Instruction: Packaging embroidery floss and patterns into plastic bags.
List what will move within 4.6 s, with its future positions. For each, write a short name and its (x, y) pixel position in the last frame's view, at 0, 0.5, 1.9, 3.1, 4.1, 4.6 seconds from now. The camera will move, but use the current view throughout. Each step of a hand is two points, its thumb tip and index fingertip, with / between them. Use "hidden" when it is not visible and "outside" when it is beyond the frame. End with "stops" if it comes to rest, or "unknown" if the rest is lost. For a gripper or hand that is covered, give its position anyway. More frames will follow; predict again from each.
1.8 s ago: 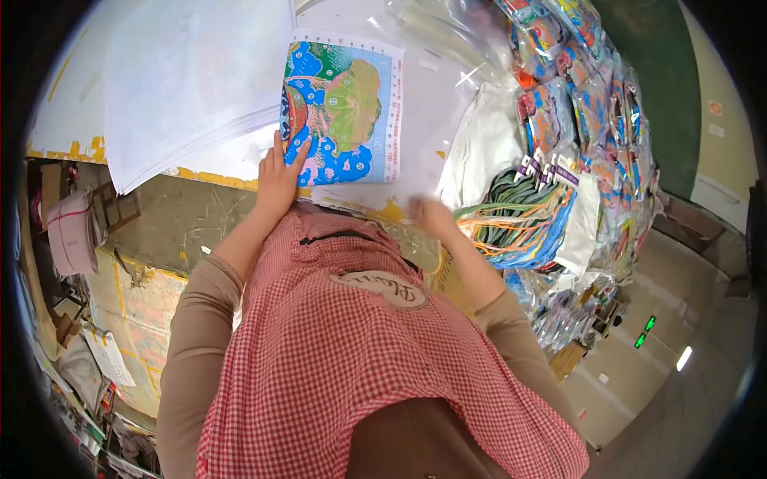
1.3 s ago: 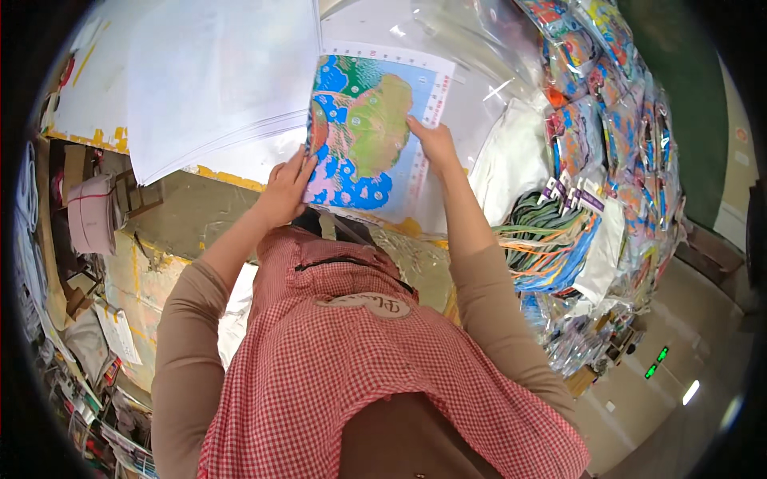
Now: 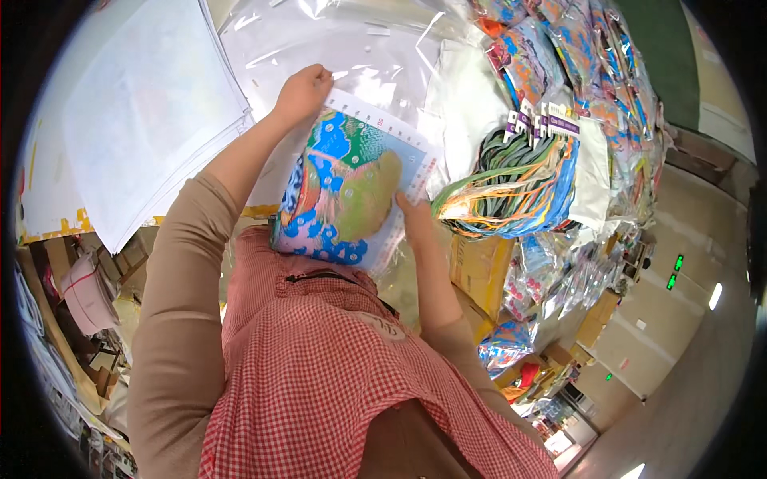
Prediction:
colorful printed cross-stitch pattern: (354, 186) (323, 182) (305, 93) (306, 96) (299, 146) (308, 142)
clear plastic bag: (354, 72) (327, 77) (290, 124) (294, 127) (296, 148) (307, 143)
left hand: (332, 89)/(329, 85) (344, 122)/(344, 114) (239, 202)/(239, 208) (221, 210)/(231, 209) (220, 179)/(224, 198) (235, 176)/(234, 196)
right hand: (401, 199)/(402, 193) (366, 140)/(380, 142) (384, 205)/(389, 205) (401, 282)/(400, 274) (363, 160)/(370, 167) (382, 179)/(380, 179)

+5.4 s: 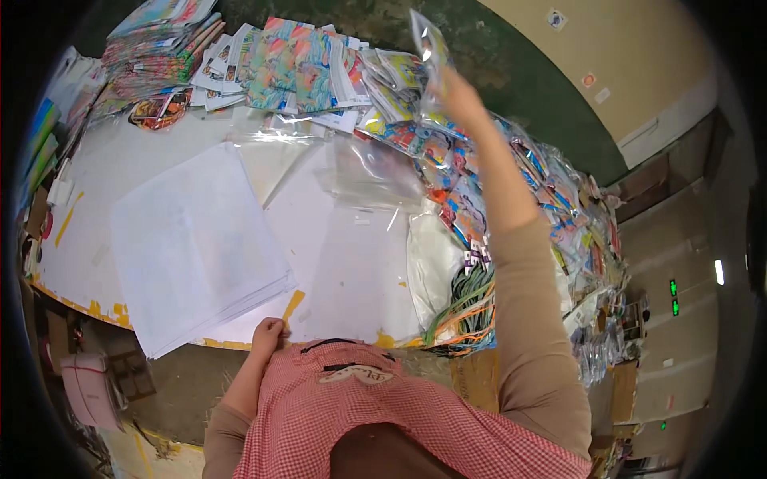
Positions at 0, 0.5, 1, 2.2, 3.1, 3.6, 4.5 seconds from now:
colorful printed cross-stitch pattern: (431, 60) (413, 82) (413, 82) hidden hidden hidden hidden
clear plastic bag: (431, 60) (413, 82) (413, 82) hidden hidden hidden hidden
colorful printed cross-stitch pattern: (198, 245) (198, 245) (199, 254) (269, 311) (282, 308) (292, 304) (283, 302)
embroidery floss bundle on a purple and white card: (470, 309) (470, 309) (470, 309) (470, 309) (503, 279) (507, 287) (374, 312)
left hand: (278, 324)/(281, 324) (254, 303)/(250, 286) (249, 304)/(245, 294) (283, 337)/(274, 313) (295, 333)/(286, 305) (304, 316)/(300, 287) (350, 288)/(351, 286)
right hand: (429, 94)/(431, 79) (369, 338)/(369, 332) (370, 355)/(370, 349) (347, 287)/(353, 286) (498, 251)/(507, 250) (506, 255)/(509, 259) (395, 330)/(397, 320)

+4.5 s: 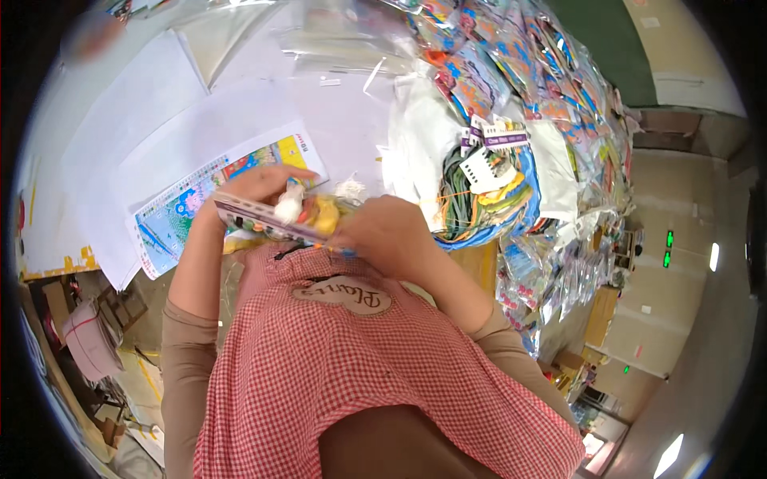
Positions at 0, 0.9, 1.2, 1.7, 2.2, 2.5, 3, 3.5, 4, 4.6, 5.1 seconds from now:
colorful printed cross-stitch pattern: (222, 186) (222, 186) (222, 186) (217, 202) (255, 146) (255, 148) (326, 176) (404, 231) (346, 220) (328, 218) (325, 221)
embroidery floss bundle on a purple and white card: (300, 218) (231, 126) (214, 164) (215, 171) hidden hidden hidden hidden hidden hidden hidden
clear plastic bag: (348, 132) (348, 132) (348, 132) (348, 132) (348, 132) (348, 132) (348, 132) (314, 134) (320, 111) stops
left hand: (290, 174)/(298, 168) (117, 219)/(119, 201) (148, 234)/(153, 226) (230, 221)/(227, 217) (244, 224)/(245, 191) (224, 194)/(207, 188) (282, 210)/(282, 186) (307, 171)/(302, 152) (322, 135)/(317, 132) (321, 213)/(321, 180) (272, 186)/(264, 178)
right hand: (340, 238)/(342, 224) (361, 68)/(369, 76) (288, 141)/(297, 133) (302, 193)/(310, 175) (318, 142)/(319, 145) (303, 155)/(302, 149) (407, 148)/(380, 147) (441, 243)/(446, 232) (382, 209)/(388, 198) (366, 165)/(386, 169) (364, 170)/(368, 185)

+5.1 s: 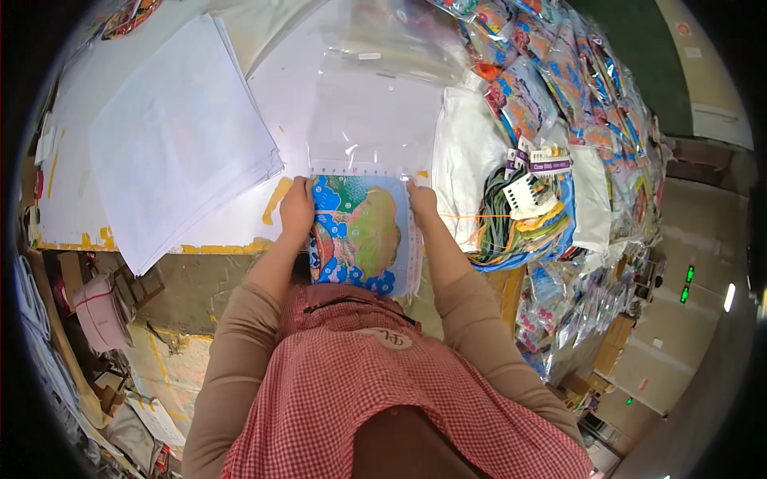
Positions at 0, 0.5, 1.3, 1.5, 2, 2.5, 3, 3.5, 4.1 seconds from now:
colorful printed cross-stitch pattern: (362, 230) (366, 227) (361, 213) (349, 168) (351, 125) (353, 129) (353, 129) (354, 140) (328, 202)
clear plastic bag: (369, 120) (360, 130) (366, 176) (353, 168) (350, 151) (352, 152) (352, 157) (353, 155) (328, 201)
left hand: (311, 187)/(304, 177) (311, 217)/(307, 217) (307, 260)/(304, 259) (295, 257)/(292, 256) (287, 236)/(286, 238) (293, 241)/(301, 243) (275, 245)/(279, 243) (292, 221)/(300, 214) (275, 215)/(284, 219)
right hand: (408, 181)/(410, 196) (414, 182)/(424, 192) (424, 261)/(425, 262) (418, 260)/(420, 259) (402, 252)/(410, 254) (302, 248)/(307, 243) (451, 321)/(450, 311) (408, 219)/(412, 220) (344, 235)/(346, 219)

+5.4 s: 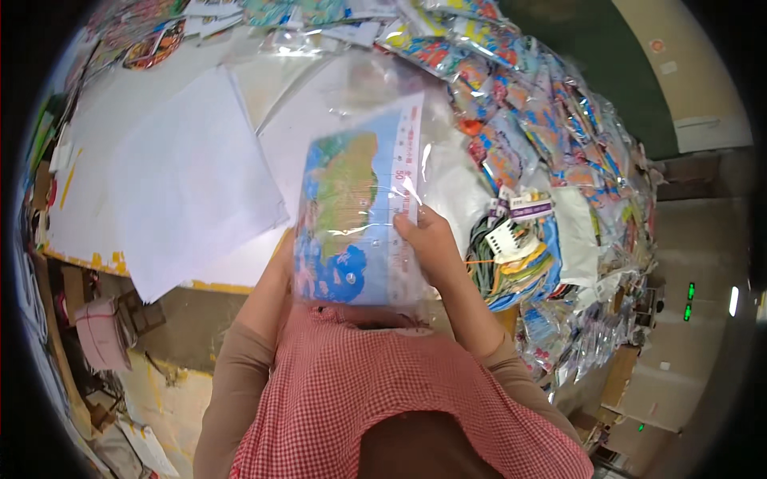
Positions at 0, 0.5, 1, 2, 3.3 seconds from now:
colorful printed cross-stitch pattern: (357, 210) outside outside hidden hidden
clear plastic bag: (357, 210) outside outside hidden hidden
bunch of clear plastic bags: (383, 84) (383, 84) (372, 94) (365, 112) (324, 178)
left hand: (306, 209)/(328, 212) (299, 218)/(290, 199) (297, 219)/(288, 198) unknown
right hand: (391, 220)/(386, 215) (561, 3)/outside (394, 134)/(394, 117) (379, 123)/(384, 125) (366, 170)/(382, 143)

